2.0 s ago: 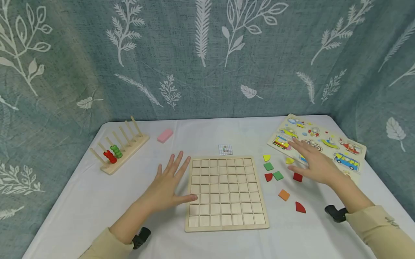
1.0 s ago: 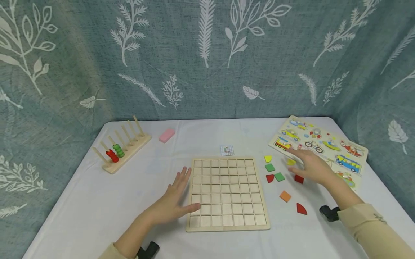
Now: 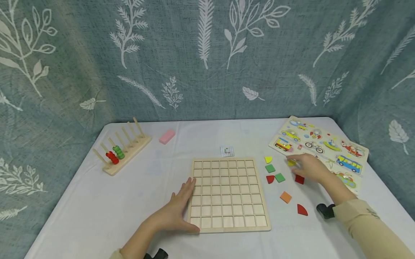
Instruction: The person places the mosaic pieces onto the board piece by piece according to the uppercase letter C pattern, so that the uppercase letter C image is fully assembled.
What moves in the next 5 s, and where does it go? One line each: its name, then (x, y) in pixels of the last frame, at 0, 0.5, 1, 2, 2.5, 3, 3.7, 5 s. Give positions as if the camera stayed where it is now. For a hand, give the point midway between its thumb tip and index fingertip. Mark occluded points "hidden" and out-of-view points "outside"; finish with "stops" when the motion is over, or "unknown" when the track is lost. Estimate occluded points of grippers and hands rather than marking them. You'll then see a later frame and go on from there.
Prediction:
yellow quarter-circle mosaic piece: (292, 163) (291, 163) (292, 164) (289, 163) (282, 164) (270, 164) (252, 164) (225, 165)
right hand: (279, 163) (279, 163) (280, 164) (277, 162) (270, 163) (258, 165) (239, 164) (213, 166)

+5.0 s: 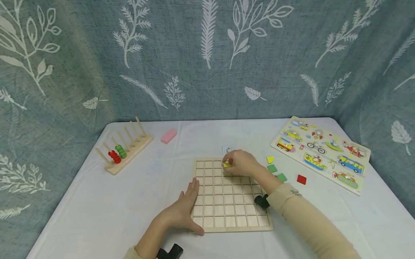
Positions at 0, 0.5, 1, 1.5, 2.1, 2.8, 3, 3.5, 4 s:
yellow quarter-circle mosaic piece: (227, 165) (221, 166) (222, 168) (221, 170) stops
right hand: (215, 165) (210, 168) (209, 168) (212, 169) (211, 171) (211, 171) (211, 170) (216, 168) (228, 166)

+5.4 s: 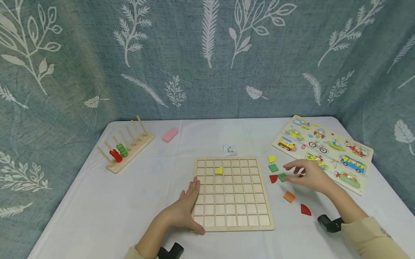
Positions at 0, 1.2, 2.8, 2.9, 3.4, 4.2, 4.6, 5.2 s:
red square mosaic piece: hidden (303, 179) (299, 177) (297, 176) (288, 174) (267, 171) (258, 171) (248, 172)
right hand: (274, 172) (292, 179) (286, 176) (285, 175) (277, 174) (257, 171) (248, 171) (238, 171)

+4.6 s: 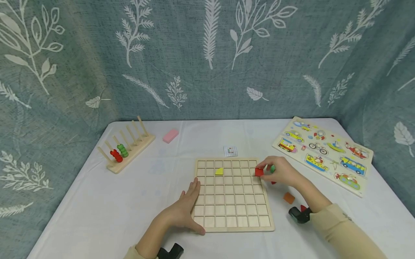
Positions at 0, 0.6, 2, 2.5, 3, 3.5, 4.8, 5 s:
red square mosaic piece: (259, 172) (248, 173) (230, 171) stops
right hand: (249, 172) (239, 172) (220, 170) (220, 170) (219, 171) (219, 171) (224, 166) (227, 164)

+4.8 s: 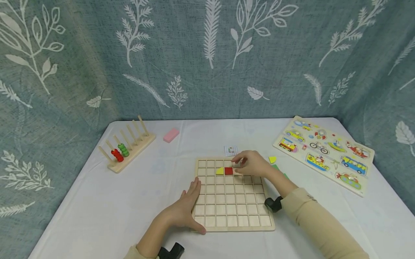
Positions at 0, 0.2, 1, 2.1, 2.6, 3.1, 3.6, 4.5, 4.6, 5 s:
right hand: (225, 166) (228, 164) (244, 159) (260, 157) stops

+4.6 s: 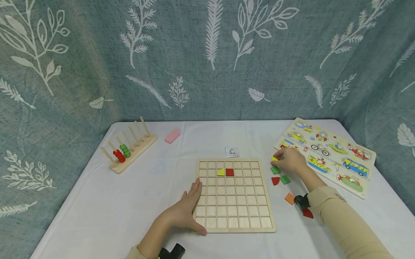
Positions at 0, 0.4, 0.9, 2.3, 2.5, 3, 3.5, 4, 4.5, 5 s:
yellow quarter-circle mosaic piece: (275, 159) (275, 159) (270, 160) (246, 167) (244, 168) (239, 169) stops
right hand: (263, 160) (262, 160) (258, 160) (235, 168) (233, 169) (228, 170) (227, 171) (227, 171) (227, 171) (228, 167)

